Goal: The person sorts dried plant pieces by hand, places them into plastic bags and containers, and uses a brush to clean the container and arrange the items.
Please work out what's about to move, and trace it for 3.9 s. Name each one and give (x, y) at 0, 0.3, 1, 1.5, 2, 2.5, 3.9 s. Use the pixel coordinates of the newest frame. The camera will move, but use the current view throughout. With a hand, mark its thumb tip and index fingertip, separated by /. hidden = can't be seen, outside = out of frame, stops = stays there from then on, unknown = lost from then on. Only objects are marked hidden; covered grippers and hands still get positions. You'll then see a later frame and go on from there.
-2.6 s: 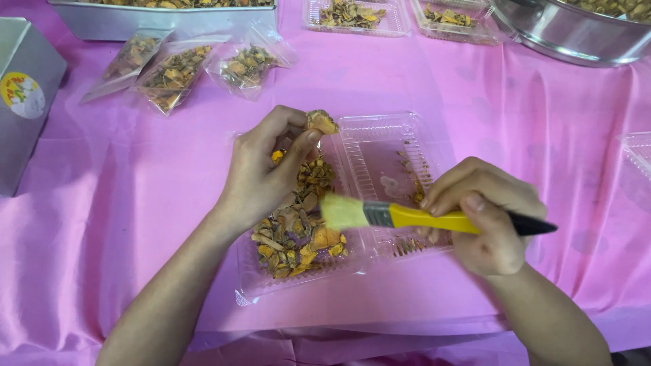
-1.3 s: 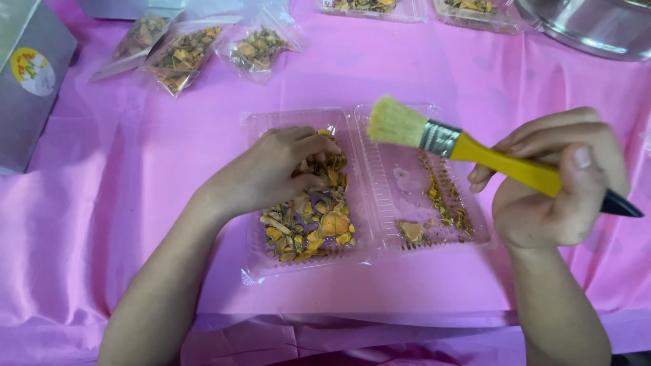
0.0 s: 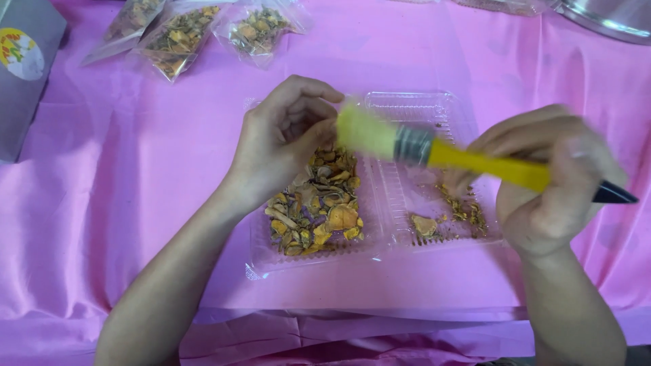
yellow-handled paintbrush: (470, 161) (539, 116) (483, 159) (459, 160) (457, 143) (441, 162) (537, 97)
small bunch of dried yellow slices: hidden hidden hidden (315, 150) (309, 137) (307, 114) (350, 131)
left hand: (338, 129)/(339, 103) (367, 158)/(385, 142) (310, 182)/(305, 178) (329, 163)/(328, 139) (310, 136)/(319, 113) (311, 122)/(319, 99) (346, 137)/(351, 119)
right hand: (561, 143)/(497, 155) outside/(583, 121) (572, 120)/(500, 146) (525, 124)/(472, 148) (525, 119)/(479, 133) (527, 135)/(460, 155) (635, 106)/(566, 105)

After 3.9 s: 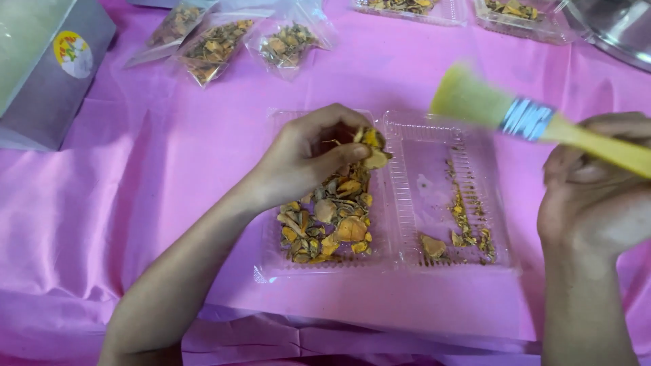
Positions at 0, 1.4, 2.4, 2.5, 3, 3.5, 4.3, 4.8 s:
yellow-handled paintbrush: (559, 128) (501, 161) (469, 201) (492, 176) (491, 190) (573, 123) (528, 152) (497, 174)
small bunch of dried yellow slices: (371, 147) (470, 227) (470, 227) (470, 227) (470, 227) (470, 227) (470, 227) hidden
bunch of dried orange-brown slices: hidden (364, 168) (359, 123) (359, 122) (355, 113) (426, 204) (442, 217) (442, 217)
left hand: (367, 152)/(373, 136) (359, 179)/(365, 158) (353, 137)/(354, 145) (351, 140)/(357, 145) (349, 137)/(367, 136) (407, 183)/(410, 151) (324, 182)/(340, 180) (353, 160)/(356, 155)
right hand: outside/(589, 138) (614, 168)/(525, 160) (613, 194)/(493, 192) (628, 190)/(526, 172) (620, 180)/(503, 185) outside/(620, 134) (632, 161)/(565, 151) (637, 159)/(509, 170)

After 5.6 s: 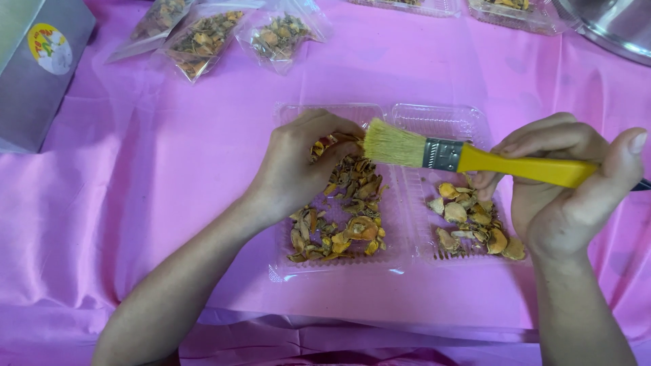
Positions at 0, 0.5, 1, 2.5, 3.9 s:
yellow-handled paintbrush: (496, 163) (493, 152) (489, 179) (527, 136) (514, 151)
pinch of dried tan slices: (344, 141) (353, 125) (351, 123) (438, 197) (438, 197)
left hand: (352, 145)/(361, 135) (351, 135)/(356, 129) (350, 132)/(350, 133) (323, 235)/(335, 172) (354, 188)/(370, 190)
right hand: (642, 140)/(517, 154) (625, 141)/(506, 153) (627, 156)/(501, 172) (642, 150)/(560, 140) (636, 157)/(541, 146)

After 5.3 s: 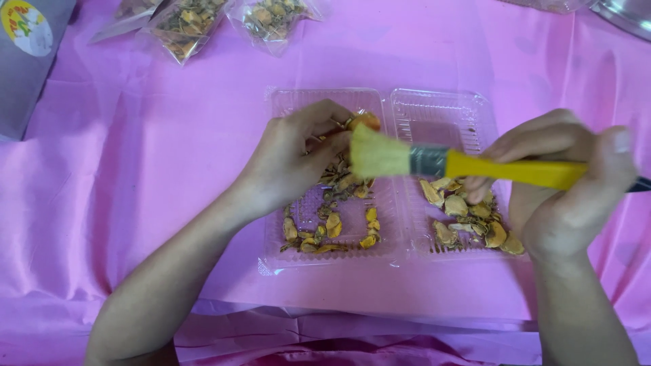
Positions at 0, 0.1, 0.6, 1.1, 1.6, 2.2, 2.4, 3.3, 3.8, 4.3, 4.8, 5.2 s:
yellow-handled paintbrush: (488, 168) (512, 137) (518, 146) (533, 168) (597, 131) (547, 146) (515, 160) (496, 164) (472, 173) (484, 146) (487, 152) (563, 122)
large orange dried slice: (363, 123) (361, 123) (369, 141) (367, 133) (448, 177) stops
clump of dried brown plant bits: hidden hidden hidden hidden hidden hidden (329, 143) (340, 130) (337, 113) (340, 115) (342, 123) (344, 151)
left hand: (344, 136)/(356, 129) (347, 133)/(358, 130) (363, 142)/(367, 132) (363, 139)/(367, 126) (349, 148)/(373, 99) (344, 165)/(349, 154) (345, 152)/(347, 135) (350, 138)/(355, 117) (339, 115)/(349, 102) (341, 117)/(349, 106) (348, 127)/(356, 114) (370, 161)/(381, 147)
right hand: (623, 133)/(505, 156) (641, 128)/(515, 147) outside/(540, 138) outside/(594, 135) outside/(633, 132) outside/(581, 143) outside/(520, 157) (621, 127)/(503, 158) (585, 132)/(484, 163) (601, 118)/(487, 145) (609, 104)/(497, 140) outside/(569, 116)

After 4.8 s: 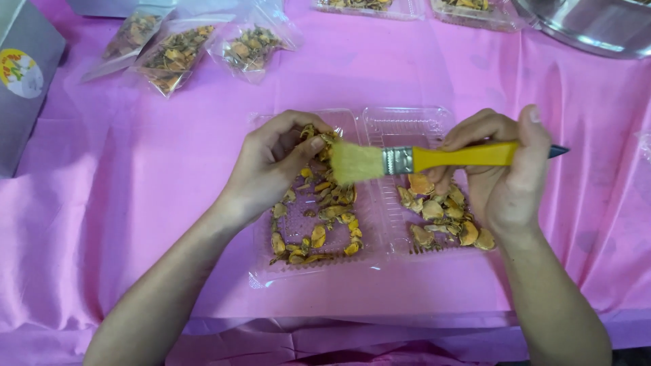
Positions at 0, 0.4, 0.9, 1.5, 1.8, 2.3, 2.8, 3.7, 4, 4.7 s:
yellow-handled paintbrush: (442, 158) (502, 128) (508, 121) (520, 122) (510, 127) (473, 150) (461, 147) (450, 148) (443, 156) (506, 119)
clump of dried brown plant bits: (320, 140) (324, 166) (395, 154) (421, 186) (421, 186) (421, 186) (421, 186) (421, 186) (421, 186) hidden
pinch of dried yellow pieces: hidden hidden hidden hidden hidden (330, 156) (341, 127) (344, 129) (346, 127) (429, 200)
left hand: (323, 144)/(329, 132) (345, 173)/(354, 160) (423, 175)/(427, 177) (314, 212)/(329, 133) (314, 190)/(331, 156) (326, 156)/(335, 160) (343, 136)/(354, 122) (342, 124)/(349, 119) (341, 119)/(349, 116) (369, 160)/(387, 129)
right hand: (532, 111)/(451, 147) (612, 110)/(509, 123) (611, 97)/(517, 112) (627, 94)/(528, 116) (614, 93)/(518, 118) (570, 103)/(483, 138) (565, 108)/(477, 138) (550, 113)/(459, 138) (550, 129)/(450, 144) (642, 126)/(534, 115)

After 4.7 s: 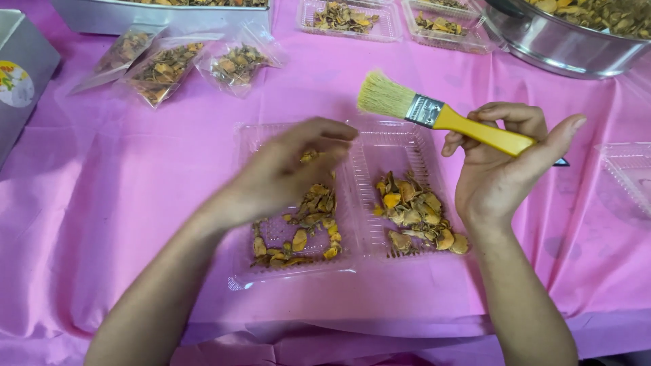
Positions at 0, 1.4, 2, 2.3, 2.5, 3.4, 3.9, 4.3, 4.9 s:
yellow-handled paintbrush: (460, 124) (441, 157) (435, 164) (428, 163) (427, 161) (419, 164) (427, 145) (428, 153) (432, 134)
small bunch of dark dried bits: hidden hidden (322, 185) (320, 168) (317, 160) (327, 149) (316, 137) (317, 140) (322, 128)
left hand: (336, 162)/(354, 134) (325, 218)/(330, 196) (299, 190)/(328, 182) (299, 171)/(323, 159) (304, 164)/(321, 154) (316, 151)/(324, 152) (312, 141)/(318, 137) (313, 143)/(321, 137) (324, 134)/(334, 122)
right hand: (572, 127)/(485, 120) (532, 119)/(461, 146) (516, 115)/(449, 153) (500, 114)/(442, 152) (507, 112)/(446, 151) (500, 112)/(440, 148) (508, 112)/(447, 137) (517, 108)/(452, 144) (502, 101)/(453, 129)

